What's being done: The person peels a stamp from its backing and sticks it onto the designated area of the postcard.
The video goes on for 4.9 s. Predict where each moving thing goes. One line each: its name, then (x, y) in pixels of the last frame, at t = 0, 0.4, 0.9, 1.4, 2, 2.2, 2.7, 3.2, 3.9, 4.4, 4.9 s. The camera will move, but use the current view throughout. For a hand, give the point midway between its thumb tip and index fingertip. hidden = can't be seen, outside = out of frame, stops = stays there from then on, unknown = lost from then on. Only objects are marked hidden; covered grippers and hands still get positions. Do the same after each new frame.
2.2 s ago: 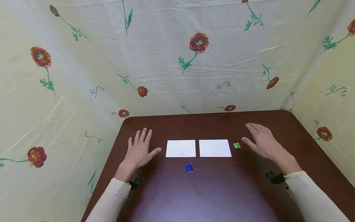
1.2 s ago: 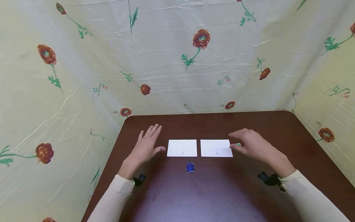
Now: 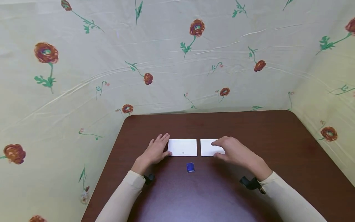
blue postage stamp: (190, 167) (190, 167) (190, 167) (190, 167) (190, 167) (192, 160) (190, 159) (190, 158) (188, 153) (186, 151) (186, 147)
right hand: (208, 150) (201, 152) (196, 156) (193, 158) (189, 163) (189, 159) (187, 155) (189, 153) (187, 149) (185, 146) (185, 142)

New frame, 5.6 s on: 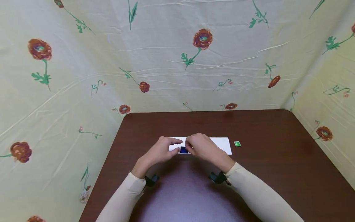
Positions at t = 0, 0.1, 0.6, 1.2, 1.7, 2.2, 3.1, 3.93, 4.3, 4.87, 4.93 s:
small white stamp backing paper: hidden hidden hidden hidden hidden hidden hidden (185, 149) (187, 151) (187, 161) (187, 162)
left hand: (177, 146) (177, 147) (176, 149) (175, 148) (176, 151) (176, 151) (176, 151) (173, 152) (171, 150) stops
right hand: (182, 147) (182, 147) (182, 148) (180, 150) (180, 151) (180, 150) (178, 151) (184, 147) (186, 150) (185, 159) (185, 160)

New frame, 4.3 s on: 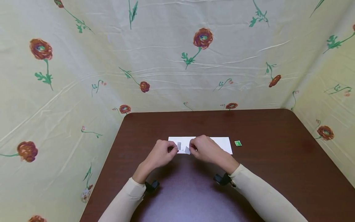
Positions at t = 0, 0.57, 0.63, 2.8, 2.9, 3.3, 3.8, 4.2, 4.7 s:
blue postage stamp: (179, 146) (179, 146) (179, 146) (181, 150) (182, 150) (183, 149) (183, 147) (185, 140) (187, 133)
small white stamp backing paper: (187, 150) (187, 161) (188, 162) (186, 168) stops
left hand: (171, 150) (171, 149) (171, 150) (176, 152) (176, 152) (175, 148) (175, 145) (177, 137) (180, 131)
right hand: (186, 149) (185, 159) (186, 160) unknown

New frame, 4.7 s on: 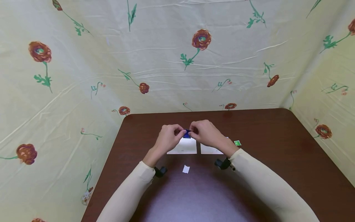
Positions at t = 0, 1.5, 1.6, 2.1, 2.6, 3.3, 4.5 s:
blue postage stamp: (187, 134) (191, 139) stops
left hand: (179, 132) (184, 137) stops
right hand: (185, 133) (189, 138) (189, 138) stops

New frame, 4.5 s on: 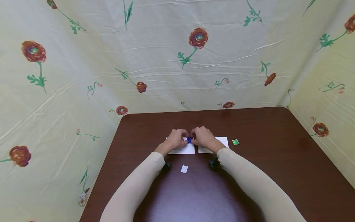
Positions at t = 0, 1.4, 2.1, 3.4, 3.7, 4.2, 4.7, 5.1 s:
left hand: (182, 139) (181, 140) (183, 134) (196, 142) stops
right hand: (186, 140) (187, 140) (194, 135) (215, 134) (222, 135) (230, 140) stops

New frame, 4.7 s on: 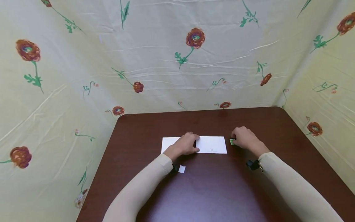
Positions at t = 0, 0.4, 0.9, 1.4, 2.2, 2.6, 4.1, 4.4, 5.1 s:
green postage stamp: (232, 142) (232, 142) (231, 142) (226, 142) (217, 147) (215, 148) (209, 146) stops
left hand: (194, 143) (194, 143) (194, 143) (194, 143) (194, 143) (199, 142) (202, 145) stops
right hand: (227, 141) (228, 140) (227, 140) (223, 140) (214, 145) (212, 145) (205, 148) unknown

